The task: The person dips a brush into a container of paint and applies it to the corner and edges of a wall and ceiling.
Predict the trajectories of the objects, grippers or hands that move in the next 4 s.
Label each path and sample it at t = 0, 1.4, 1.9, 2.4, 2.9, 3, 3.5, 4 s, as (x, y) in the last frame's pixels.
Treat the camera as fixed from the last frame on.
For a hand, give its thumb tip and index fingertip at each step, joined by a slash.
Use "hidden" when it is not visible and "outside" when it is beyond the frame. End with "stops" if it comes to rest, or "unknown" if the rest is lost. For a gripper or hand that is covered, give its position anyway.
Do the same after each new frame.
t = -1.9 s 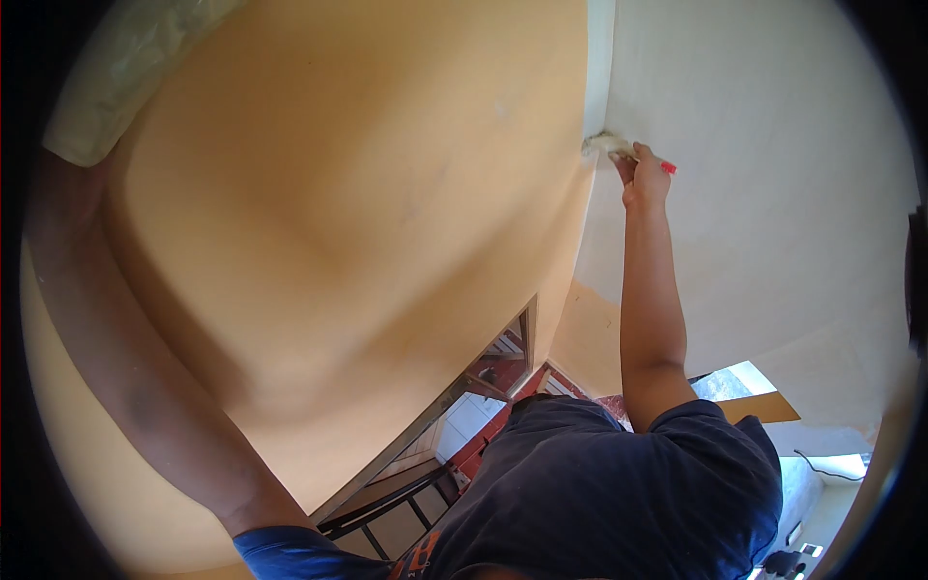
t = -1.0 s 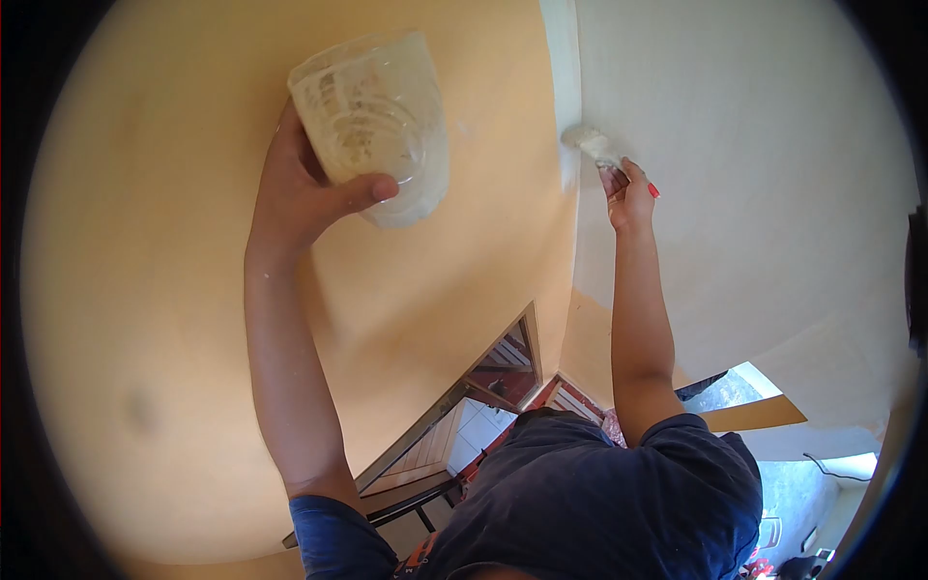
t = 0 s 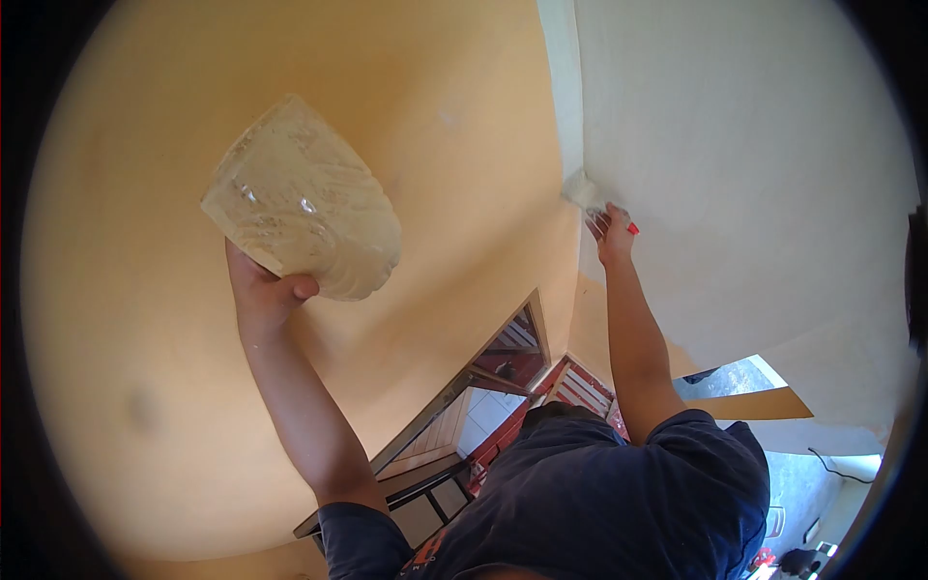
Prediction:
paintbrush with red-tipped handle: (599, 204) (601, 186) (606, 116) (605, 210) hidden hidden outside hidden
clear plastic paint container: (303, 200) (370, 258) (370, 256) (373, 262) (370, 270) stops
left hand: (304, 289)/(268, 191) (393, 328)/(337, 228) (398, 323)/(349, 229) (399, 330)/(353, 228) (401, 329)/(336, 222) stops
right hand: (610, 205)/(611, 205) (620, 191)/(617, 191) (615, 109)/(613, 106) (615, 207)/(616, 214) unknown

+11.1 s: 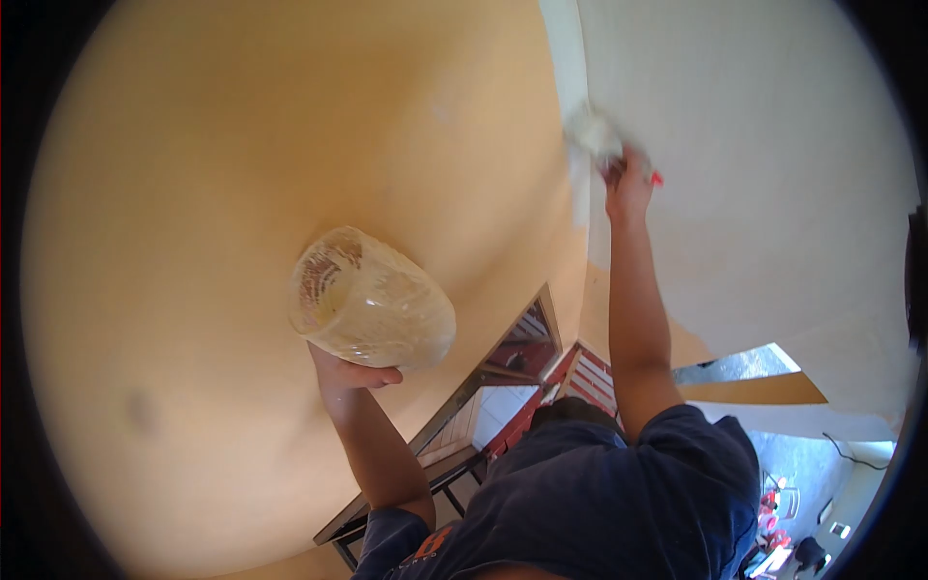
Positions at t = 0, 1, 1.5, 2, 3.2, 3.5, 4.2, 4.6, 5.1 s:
paintbrush with red-tipped handle: (610, 149) (610, 169) outside (604, 206) (467, 121) (472, 213) (458, 263) (459, 262) (450, 265)
clear plastic paint container: (371, 302) (386, 297) (385, 296) (380, 300) (382, 310) (403, 342) (404, 352) (396, 354) (365, 371)
left hand: (391, 376)/(337, 272) (413, 356)/(359, 262) (408, 349)/(354, 256) (407, 354)/(347, 259) (401, 374)/(362, 280) (424, 393)/(392, 322) (434, 395)/(392, 335) (432, 393)/(397, 338) (400, 394)/(341, 339)
right hand: (628, 150)/(627, 149) (619, 165)/(621, 163) outside (608, 207)/(611, 208) (481, 138)/(480, 126) (474, 230)/(473, 215) (464, 278)/(461, 262) (466, 278)/(463, 261) (461, 278)/(454, 263)

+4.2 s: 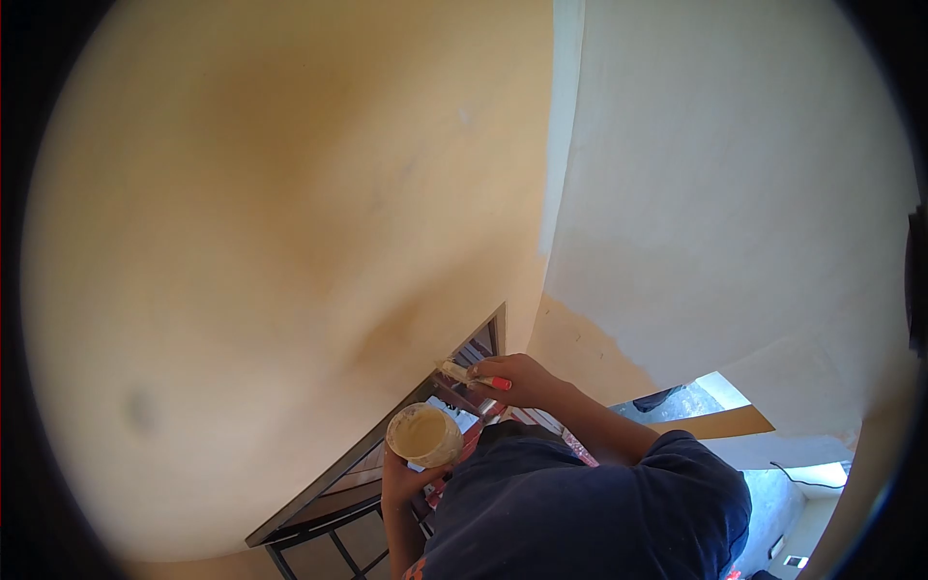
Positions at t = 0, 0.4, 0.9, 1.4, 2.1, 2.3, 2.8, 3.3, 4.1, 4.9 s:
paintbrush with red-tipped handle: (473, 377) (473, 376) (465, 376) (436, 375) (395, 437) (393, 445) (353, 494) outside (340, 505) (292, 567)
clear plastic paint container: (425, 436) (424, 441) (401, 454) (375, 459) (378, 459) (376, 470) (333, 519) outside (309, 535) (320, 540)
left hand: (449, 468)/(413, 422) (454, 469)/(422, 428) (432, 471)/(377, 428) (396, 475)/(339, 453) (408, 469)/(352, 451) (409, 480)/(347, 450) (364, 529)/(320, 507) outside (333, 549)/(274, 519) (347, 556)/(285, 525)
right hand: (478, 389)/(475, 376) (479, 389)/(475, 375) (473, 387)/(467, 374) (461, 375)/(449, 355) (419, 438)/(401, 427) (418, 449)/(397, 435) (370, 497)/(353, 482) outside (371, 521)/(358, 498) (302, 569)/(292, 561)

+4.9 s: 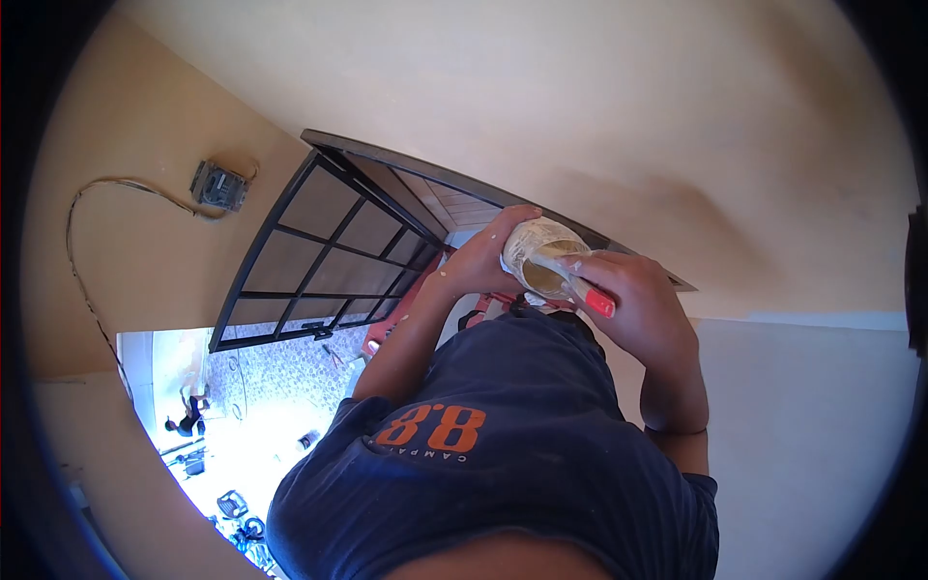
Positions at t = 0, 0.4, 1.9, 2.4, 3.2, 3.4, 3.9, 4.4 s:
paintbrush with red-tipped handle: (561, 270) (548, 275) (643, 274) (646, 275) (645, 276) (641, 280) (629, 284) (625, 288)
right hand: (582, 288)/(571, 267) (554, 295)/(550, 269) (660, 304)/(692, 277) (662, 306)/(698, 280) (658, 306)/(685, 286) (658, 309)/(676, 287) (639, 311)/(652, 290) (639, 317)/(651, 294)

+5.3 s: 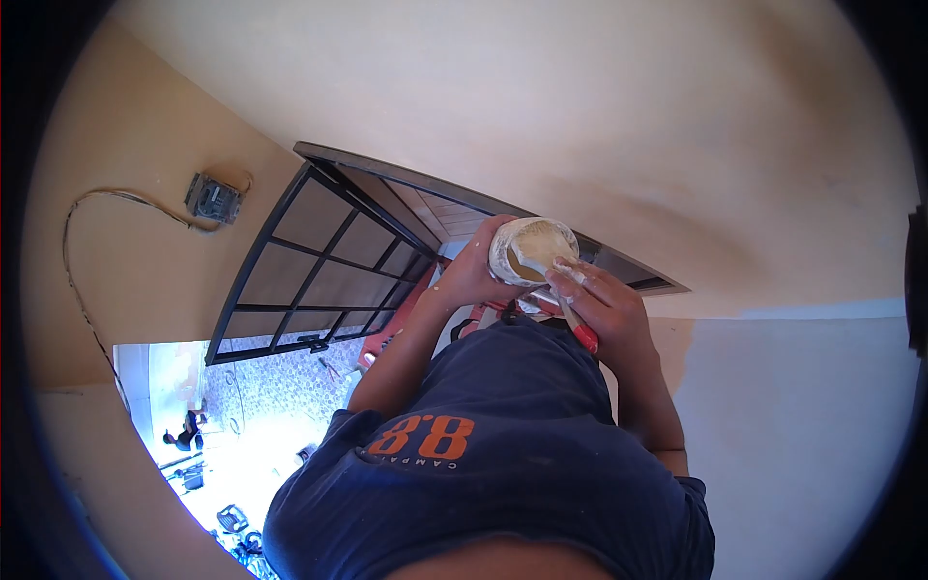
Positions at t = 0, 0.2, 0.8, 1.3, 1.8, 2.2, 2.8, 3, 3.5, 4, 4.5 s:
paintbrush with red-tipped handle: (558, 280) (562, 282) (602, 281) (658, 278) (648, 274) (641, 269) (673, 282) (677, 303) (657, 326) (709, 314) (876, 335)
clear plastic paint container: (532, 254) (537, 251) (541, 250) (556, 251) (558, 256) (558, 256) (569, 259) (519, 238) (364, 161) (467, 212) (545, 225)
left hand: (527, 290)/(517, 220) (526, 283)/(519, 216) (534, 285)/(525, 213) (550, 297)/(548, 215) (551, 303)/(550, 217) (551, 299)/(548, 214) (561, 308)/(570, 229) (497, 292)/(531, 222) (348, 186)/(375, 129) (449, 227)/(479, 191) (519, 244)/(568, 195)
right hand: (564, 303)/(557, 275) (568, 300)/(560, 274) (614, 311)/(618, 290) (671, 313)/(695, 294) (662, 308)/(677, 289) (659, 303)/(672, 286) (688, 298)/(691, 294) (695, 329)/(701, 329) (644, 369)/(666, 358) (702, 326)/(718, 323) (879, 354)/(879, 345)

